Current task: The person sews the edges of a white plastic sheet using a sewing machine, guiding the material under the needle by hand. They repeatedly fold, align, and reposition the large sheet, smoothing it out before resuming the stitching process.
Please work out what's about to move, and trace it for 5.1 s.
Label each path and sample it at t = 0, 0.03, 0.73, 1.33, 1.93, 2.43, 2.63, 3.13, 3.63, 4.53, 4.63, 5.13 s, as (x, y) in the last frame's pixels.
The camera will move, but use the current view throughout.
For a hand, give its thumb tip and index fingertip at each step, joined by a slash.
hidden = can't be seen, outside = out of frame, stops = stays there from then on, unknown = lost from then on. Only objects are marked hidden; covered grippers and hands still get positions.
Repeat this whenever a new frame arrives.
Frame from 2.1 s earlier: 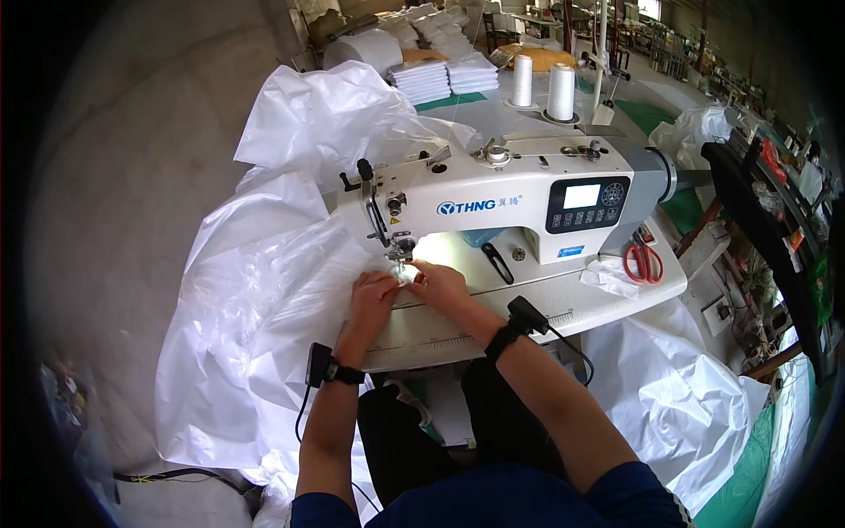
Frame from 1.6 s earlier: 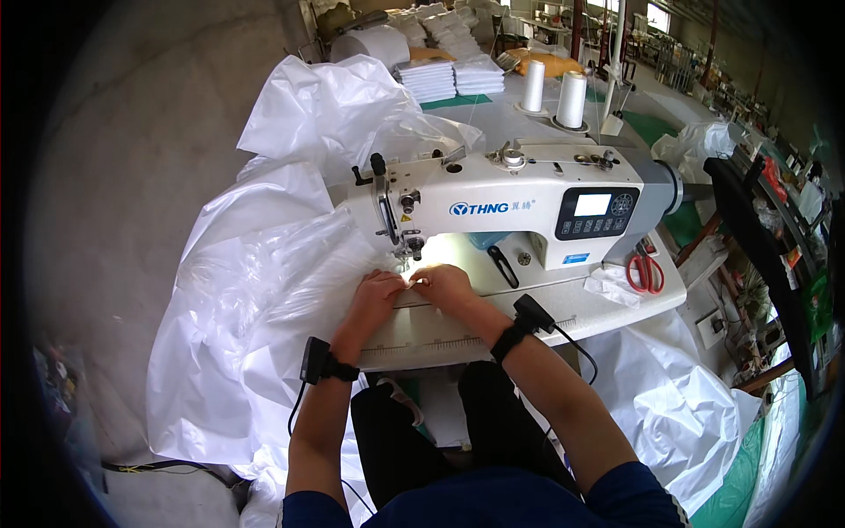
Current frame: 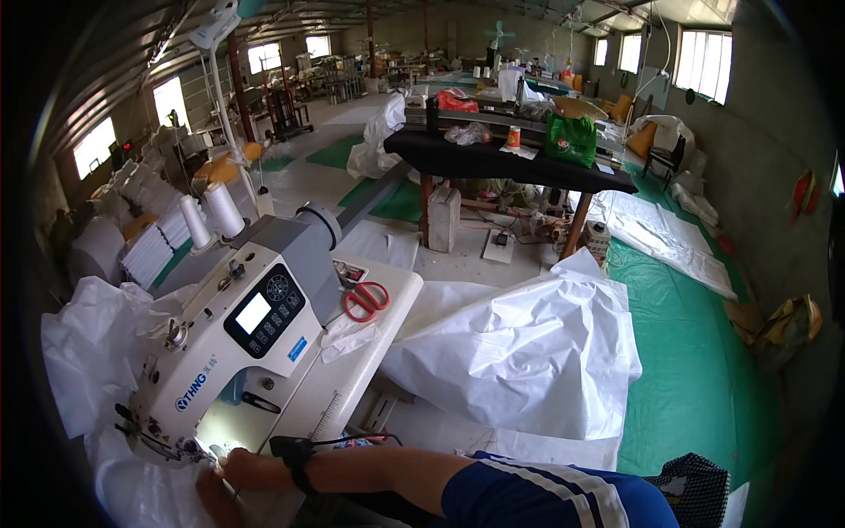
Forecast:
large white translucent plastic sheet: (145, 486) (145, 486) (142, 483) (143, 485) (138, 489) outside outside outside outside outside outside outside
left hand: (218, 479)/(213, 473) (217, 478)/(212, 472) (225, 485)/(220, 472) (214, 478)/(214, 467) (210, 498)/(196, 483) outside outside unknown
right hand: (236, 474)/(236, 469) (237, 475)/(237, 471) (233, 476)/(235, 473) (234, 476)/(236, 472) (236, 471)/(230, 466) outside outside (349, 510)/(346, 516) outside outside outside outside/(305, 512)

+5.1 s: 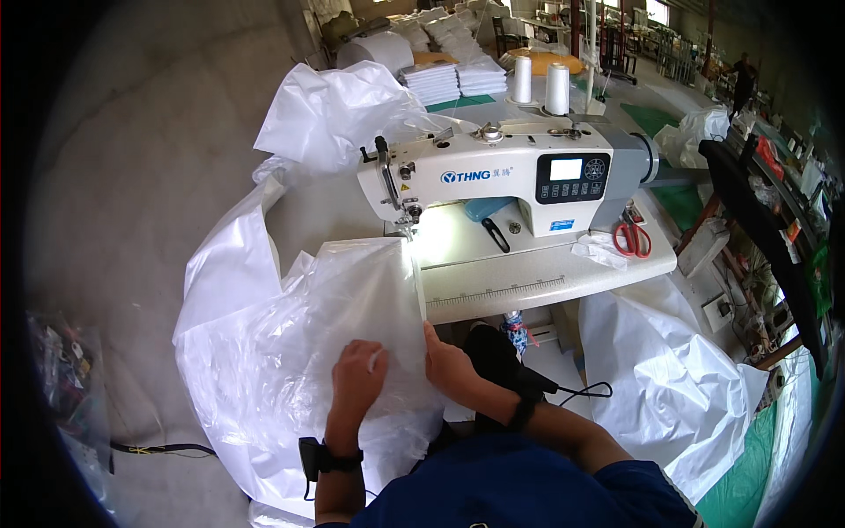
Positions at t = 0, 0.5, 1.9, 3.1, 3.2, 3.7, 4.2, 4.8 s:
large white translucent plastic sheet: (304, 350) (312, 335) (307, 335) (309, 346) (312, 345) (312, 346) (305, 341) (301, 335)
left hand: (385, 357)/(377, 345) (326, 298)/(316, 285) (317, 295)/(307, 279) (373, 519)/(372, 517) outside (417, 372)/(408, 366) (447, 386)/(444, 385) (329, 327)/(317, 311)
right hand: (431, 355)/(432, 331) (421, 305)/(422, 279) (404, 430)/(392, 425) (426, 372)/(420, 371) (423, 373)/(417, 372) (425, 362)/(413, 358) (414, 323)/(420, 317) (426, 337)/(426, 304)

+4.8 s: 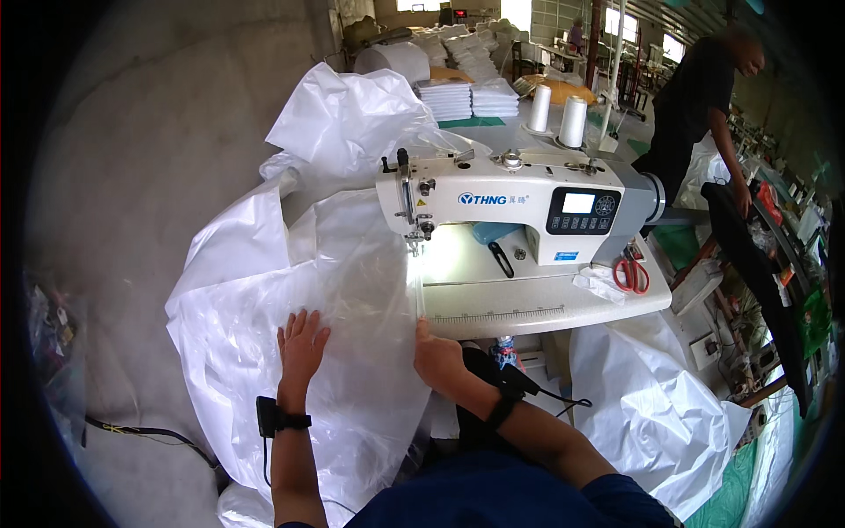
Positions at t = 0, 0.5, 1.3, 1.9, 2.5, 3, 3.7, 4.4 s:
large white translucent plastic sheet: (297, 337) (301, 314) (304, 325) (297, 347) (341, 283) (320, 304) (309, 332) (297, 300)
left hand: (326, 332)/(315, 314) (328, 287)/(318, 271) (359, 313)/(343, 296) (380, 353)/(366, 328) (393, 388)/(387, 388) (426, 433)/(420, 431) (308, 325)/(298, 310) (312, 265)/(305, 266)
right hand: (423, 352)/(426, 319) (418, 305)/(421, 281) (396, 383)/(407, 370) (415, 384)/(406, 373) (400, 373)/(388, 361) (398, 383)/(396, 372) (420, 352)/(424, 319) (416, 290)/(421, 268)

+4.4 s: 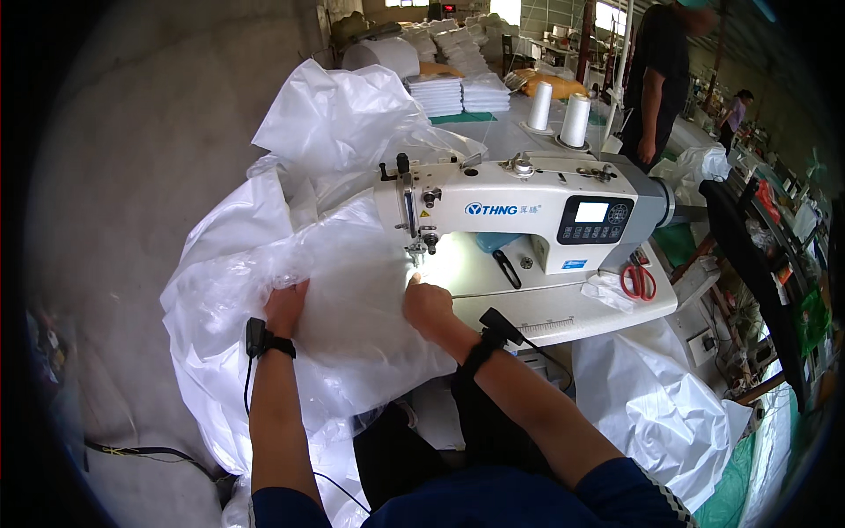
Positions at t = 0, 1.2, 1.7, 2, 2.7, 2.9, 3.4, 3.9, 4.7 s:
large white translucent plastic sheet: (291, 317) (306, 335) (309, 334) (308, 337) (364, 306) (361, 306) (352, 319) (322, 309) (303, 350)
left hand: (304, 279)/(297, 278) (414, 383)/(399, 374) (446, 413)/(439, 410) (416, 394)/(407, 388) (472, 428)/(462, 421) (468, 427)/(460, 418) (440, 463)/(438, 455) (235, 407)/(239, 394) (225, 433)/(204, 423)
right hand: (417, 303)/(422, 278) (452, 388)/(441, 385) (454, 389)/(446, 387) (455, 390)/(444, 387) (426, 381)/(418, 383) (426, 388)/(423, 395) (444, 387)/(430, 390) (425, 395)/(416, 399) (444, 400)/(437, 403)

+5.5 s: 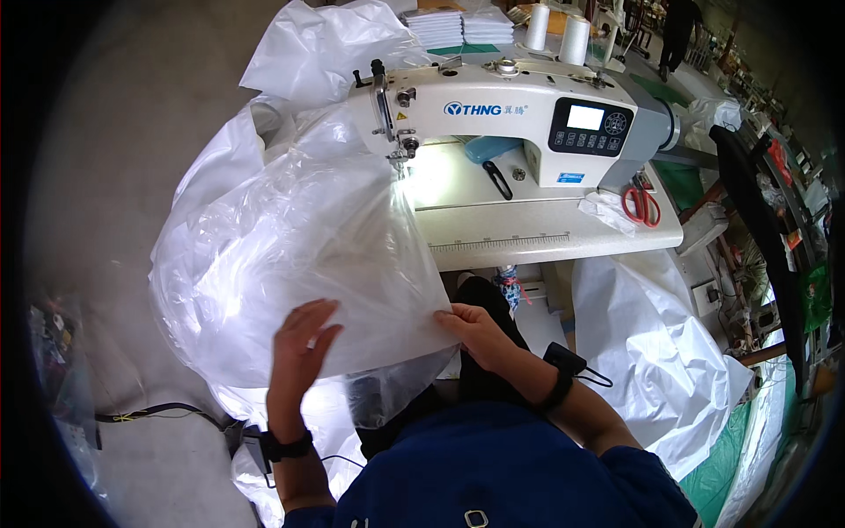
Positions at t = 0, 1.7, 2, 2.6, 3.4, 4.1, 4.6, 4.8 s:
large white translucent plastic sheet: (291, 264) (299, 248) (286, 263) (270, 247) (256, 224) (242, 207) (258, 204) (259, 193)
left hand: (333, 330)/(328, 308) (424, 339)/(428, 332) (439, 357)/(438, 352) (249, 374)/(245, 359) (253, 260)/(256, 248) (294, 216)/(294, 202) (393, 194)/(396, 187) (396, 194)/(396, 187)
right hand: (440, 314)/(429, 317) (439, 328)/(423, 316) (436, 314)/(424, 313) (428, 343)/(425, 308) (409, 246)/(410, 227) (413, 205)/(415, 204) (412, 198)/(410, 193) (407, 190)/(410, 188)

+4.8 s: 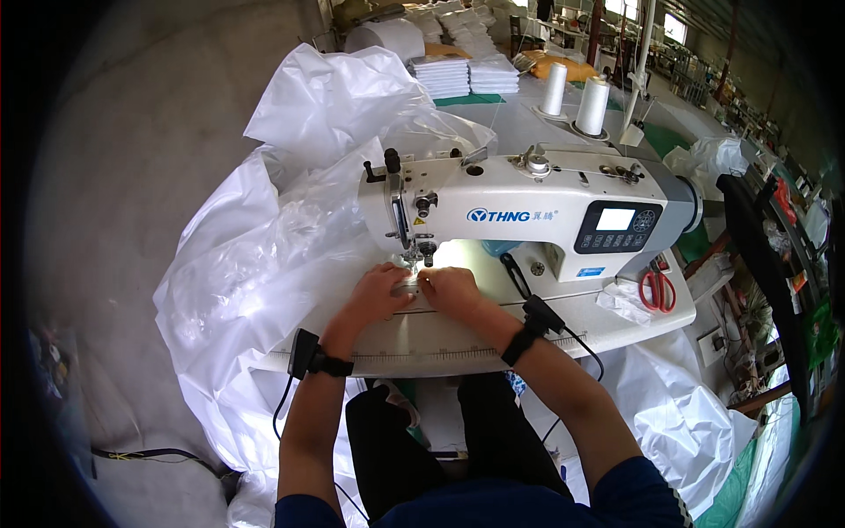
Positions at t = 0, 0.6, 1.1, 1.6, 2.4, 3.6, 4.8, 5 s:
large white translucent plastic sheet: (261, 277) (259, 283) (255, 287) (252, 291) (260, 349) (214, 354) (279, 386) (274, 394)
left hand: (408, 287)/(408, 278) (409, 278)/(399, 277) (405, 271)/(397, 270) (392, 280)/(383, 267) (418, 421)/(406, 407) (143, 463)/(146, 455) (289, 303)/(276, 285) (291, 304)/(275, 285)
right hand: (419, 283)/(422, 279) (418, 279)/(425, 275) (421, 294)/(423, 288) (422, 289)/(429, 288) (343, 431)/(330, 408) (347, 464)/(338, 458) (372, 453)/(376, 435) (412, 472)/(411, 466)

